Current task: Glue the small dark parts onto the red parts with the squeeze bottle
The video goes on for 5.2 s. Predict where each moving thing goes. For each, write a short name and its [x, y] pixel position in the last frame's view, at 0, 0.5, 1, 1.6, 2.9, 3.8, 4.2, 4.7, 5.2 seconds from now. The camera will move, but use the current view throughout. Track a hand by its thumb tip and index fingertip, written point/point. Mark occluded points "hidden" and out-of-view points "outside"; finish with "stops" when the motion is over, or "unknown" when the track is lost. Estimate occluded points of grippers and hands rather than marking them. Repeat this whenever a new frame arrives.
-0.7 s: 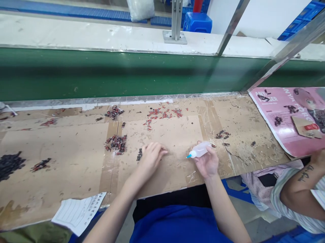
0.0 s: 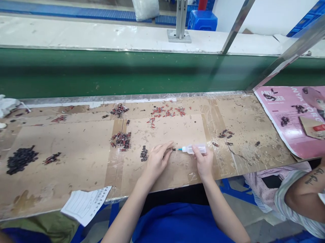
small clear squeeze bottle with teal nozzle: [194, 149] [192, 149] [192, 149] [193, 149] [191, 136] stops
small dark part: [173, 149] [174, 149] [174, 149] [174, 149] [150, 147] [159, 147] [162, 150] [173, 151] hidden
small red part: hidden hidden hidden hidden [156, 136] [160, 143] [164, 148] [174, 149] hidden
left hand: [171, 150]/[173, 143] [171, 150]/[173, 142] [171, 150]/[173, 143] [172, 150]/[173, 144] [152, 150]/[151, 146] [162, 151]/[161, 147] [165, 152]/[163, 150] [175, 152]/[174, 150] [153, 152]/[154, 153]
right hand: [192, 145]/[193, 153] [189, 146]/[188, 151] [191, 146]/[189, 151] [192, 146]/[192, 153] [156, 135]/[153, 138] [161, 147]/[159, 145] [165, 150]/[162, 148] [175, 151]/[171, 148] [213, 135]/[217, 133]

